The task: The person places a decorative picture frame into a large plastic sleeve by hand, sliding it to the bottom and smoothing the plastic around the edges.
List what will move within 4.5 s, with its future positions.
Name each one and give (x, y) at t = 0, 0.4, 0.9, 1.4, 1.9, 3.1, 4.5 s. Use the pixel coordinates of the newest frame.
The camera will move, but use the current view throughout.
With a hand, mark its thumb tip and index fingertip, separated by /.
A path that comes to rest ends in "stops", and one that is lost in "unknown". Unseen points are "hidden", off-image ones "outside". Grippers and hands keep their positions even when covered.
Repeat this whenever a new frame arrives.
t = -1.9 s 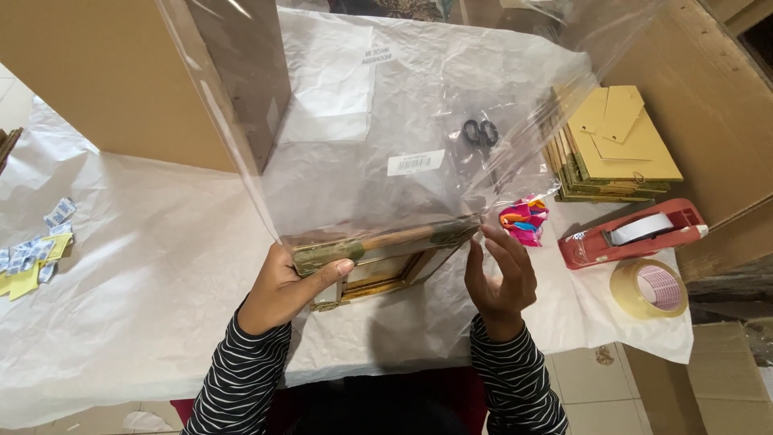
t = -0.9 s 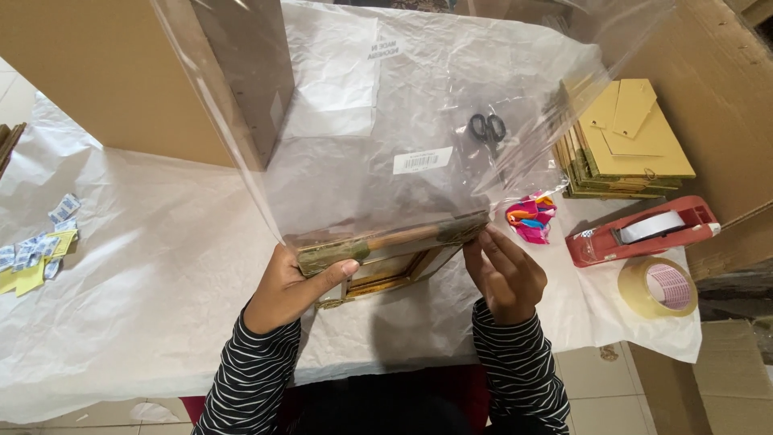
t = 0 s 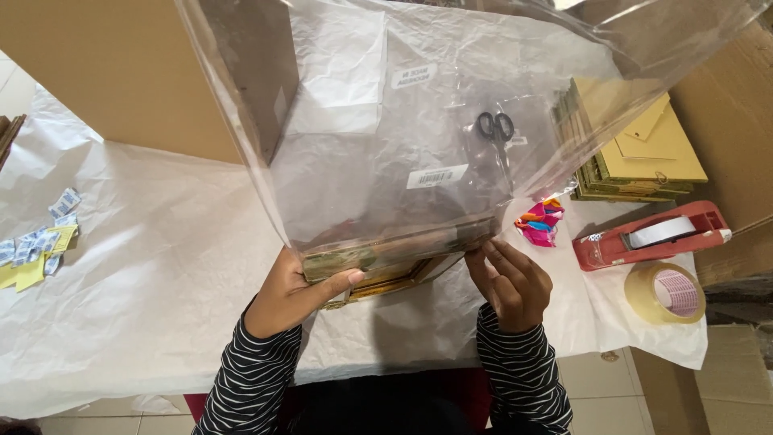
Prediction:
decorative picture frame: (396, 261) (398, 261) (401, 264) (403, 264) (401, 264) (404, 264) (416, 254)
large clear plastic sleeve: (423, 118) (433, 121) (440, 123) (447, 124) (444, 125) (445, 147) (585, 178)
left hand: (359, 276)/(362, 233) (358, 279)/(364, 244) (363, 279)/(367, 262) (363, 275)/(358, 282) (357, 281)/(360, 271) (347, 286)/(344, 275) (427, 303)/(410, 291)
right hand: (476, 242)/(489, 271) (471, 247)/(488, 277) (499, 252)/(518, 214) (503, 245)/(483, 234) (514, 251)/(489, 213) (481, 260)/(481, 238) (419, 212)/(440, 178)

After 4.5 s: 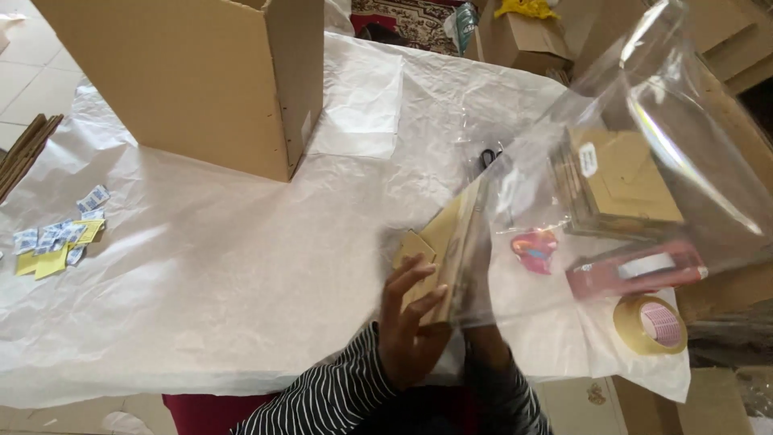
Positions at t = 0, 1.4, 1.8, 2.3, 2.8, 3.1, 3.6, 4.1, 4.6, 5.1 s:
large clear plastic sleeve: (592, 199) (505, 132) (501, 135) (500, 143) (500, 152) (501, 153) (503, 148) (506, 150) (507, 153) (510, 156)
left hand: (450, 303)/(440, 287) (388, 222)/(387, 216) (387, 223)/(386, 223) (392, 226)/(391, 218) (394, 216)/(399, 208) (396, 219)/(399, 214) (387, 214)/(397, 209) (379, 222)/(391, 217) (377, 228)/(388, 222) (387, 233)/(386, 209)
right hand: (445, 223)/(461, 197) (531, 251)/(512, 260) (526, 255)/(513, 266) (526, 263)/(512, 267) (528, 264)/(521, 258) (524, 264)/(521, 255) (527, 264)/(521, 264) (533, 267)/(517, 267) (530, 267)/(513, 268) (528, 265)/(522, 260)

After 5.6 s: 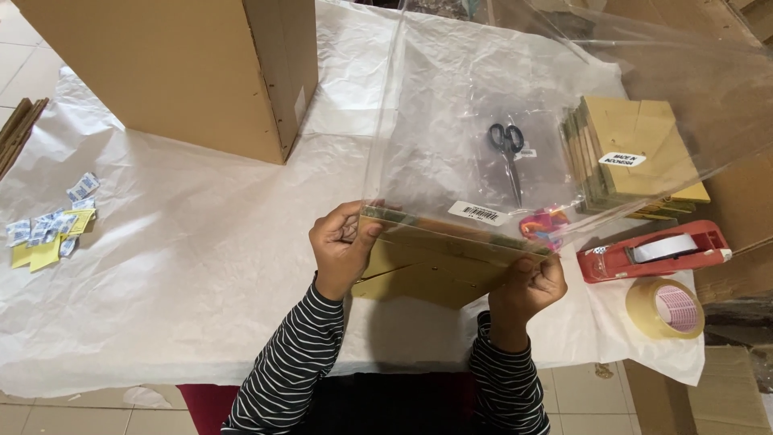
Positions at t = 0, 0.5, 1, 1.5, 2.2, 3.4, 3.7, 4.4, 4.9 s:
large clear plastic sleeve: (513, 143) (508, 139) (512, 132) (508, 136) (505, 142) (492, 150) (491, 151) (486, 148) (486, 160)
left hand: (378, 222)/(377, 204) (361, 231)/(360, 209) (358, 222)/(359, 197) (361, 227)/(358, 210) (351, 220)/(356, 188) (354, 230)/(367, 228) (355, 232)/(365, 230) (359, 239)/(349, 222) (362, 246)/(351, 241)
right hand: (535, 263)/(532, 262) (530, 259)/(527, 258) (536, 257)/(528, 260) (528, 259)/(521, 259) (546, 264)/(525, 262) (532, 265)/(515, 275) (531, 267)/(512, 274) (518, 285)/(522, 270) (500, 281)/(512, 278)

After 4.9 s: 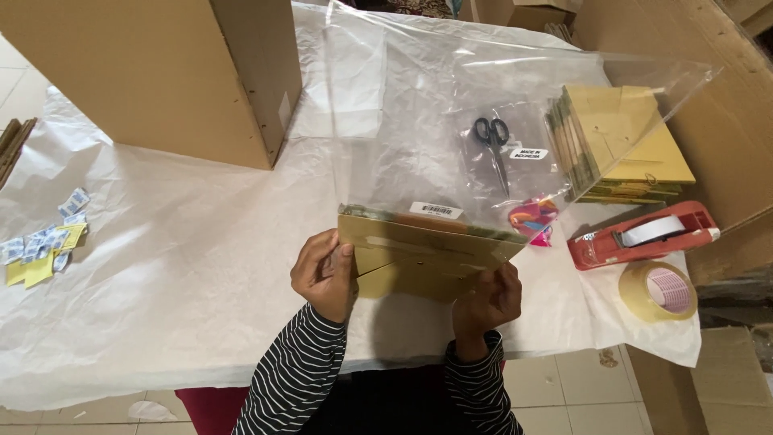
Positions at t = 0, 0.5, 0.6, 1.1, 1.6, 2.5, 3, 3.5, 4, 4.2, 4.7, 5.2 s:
large clear plastic sleeve: (465, 152) (470, 159) (469, 165) (468, 173) (470, 176) (461, 182) (458, 193) (452, 200) (451, 212) (450, 215) (445, 225) (442, 218)
left hand: (348, 244)/(337, 239) (321, 244)/(320, 226) (336, 235)/(333, 200) (364, 235)/(359, 222) (360, 236)/(358, 226) (361, 235)/(360, 234) (359, 243)/(358, 244) (359, 247)/(356, 249) (360, 254)/(356, 255) (359, 256)/(356, 260) stops
right hand: (488, 272)/(500, 268) (501, 278)/(524, 257) (514, 259)/(524, 231) (502, 261)/(498, 266) (502, 266)/(496, 268) (494, 263)/(489, 268) (492, 269)/(486, 280) (482, 270)/(483, 283) (479, 278)/(474, 293) (482, 282)/(470, 289) (479, 286)/(475, 284) (470, 279)/(470, 287)

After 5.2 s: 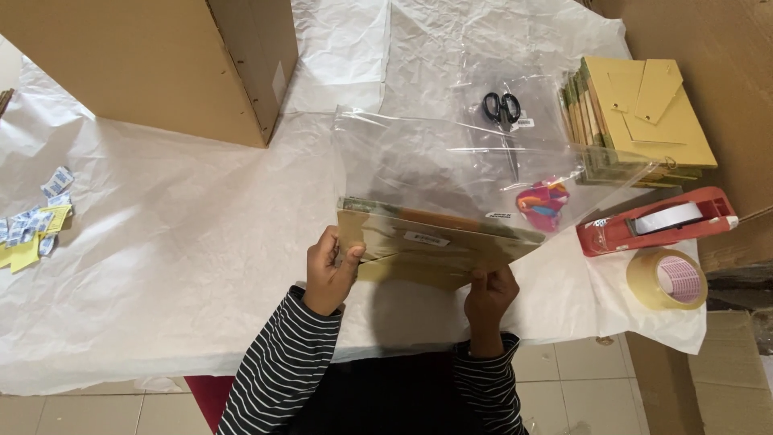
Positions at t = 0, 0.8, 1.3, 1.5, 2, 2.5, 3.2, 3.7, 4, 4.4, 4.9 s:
decorative picture frame: (428, 244) (428, 244) (428, 249) (428, 248) (427, 245) (429, 247) (428, 245) (428, 244) (428, 246) (427, 245) (419, 224)
large clear plastic sleeve: (449, 203) (447, 205) (445, 218) (444, 218) (441, 219) (440, 226) (438, 223) (437, 224) (437, 227) (434, 225) (424, 200)
left hand: (360, 249)/(356, 251) (362, 246)/(356, 238) (368, 249)/(358, 243) (367, 249)/(357, 244) (364, 250)/(355, 244) (368, 256)/(358, 251) (362, 232)/(357, 223) (361, 233)/(358, 230) (365, 235)/(359, 232) (361, 235)/(357, 230) (350, 225)/(353, 218)
right hand: (477, 268)/(476, 275) (471, 264)/(478, 265) (471, 268)/(474, 277) (472, 269)/(480, 281) (467, 270)/(470, 280) (465, 277)/(464, 278) (476, 260)/(484, 259) (478, 264)/(484, 261) (478, 264)/(481, 264) (476, 263)/(478, 260) (464, 247)/(461, 238)

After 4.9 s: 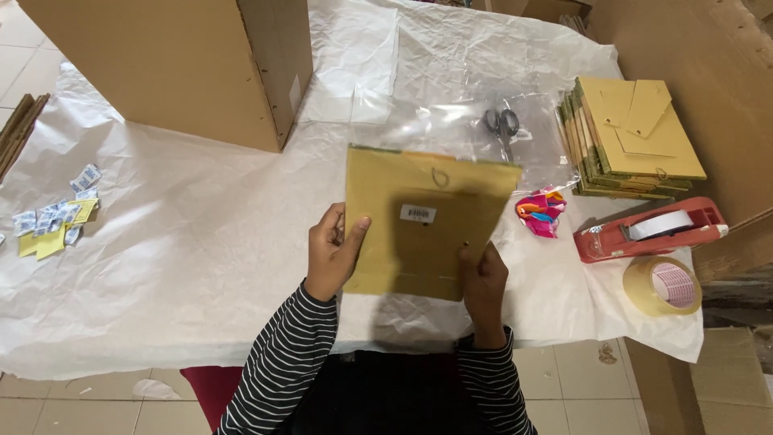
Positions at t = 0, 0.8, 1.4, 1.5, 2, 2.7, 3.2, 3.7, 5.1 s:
decorative picture frame: (423, 222) (411, 218) (417, 216) (419, 216) (417, 208) (429, 247) (426, 238) (394, 219) (401, 204)
large clear plastic sleeve: (428, 199) (415, 198) (422, 197) (424, 196) (422, 190) (434, 232) (433, 219) (364, 207) (406, 183)
left hand: (359, 220)/(362, 214) (338, 246)/(339, 199) (345, 301)/(343, 227) (350, 302)/(346, 230) (344, 256)/(346, 207) (355, 259)/(355, 249) (364, 244)/(355, 219) (402, 289)/(394, 263) (349, 182)/(342, 188)
right hand: (465, 246)/(462, 238) (467, 234)/(474, 219) (471, 229)/(477, 217) (472, 230)/(476, 217) (471, 229)/(474, 215) (465, 272)/(476, 262) (471, 273)/(483, 276) (386, 312)/(389, 289) (435, 218)/(449, 212)

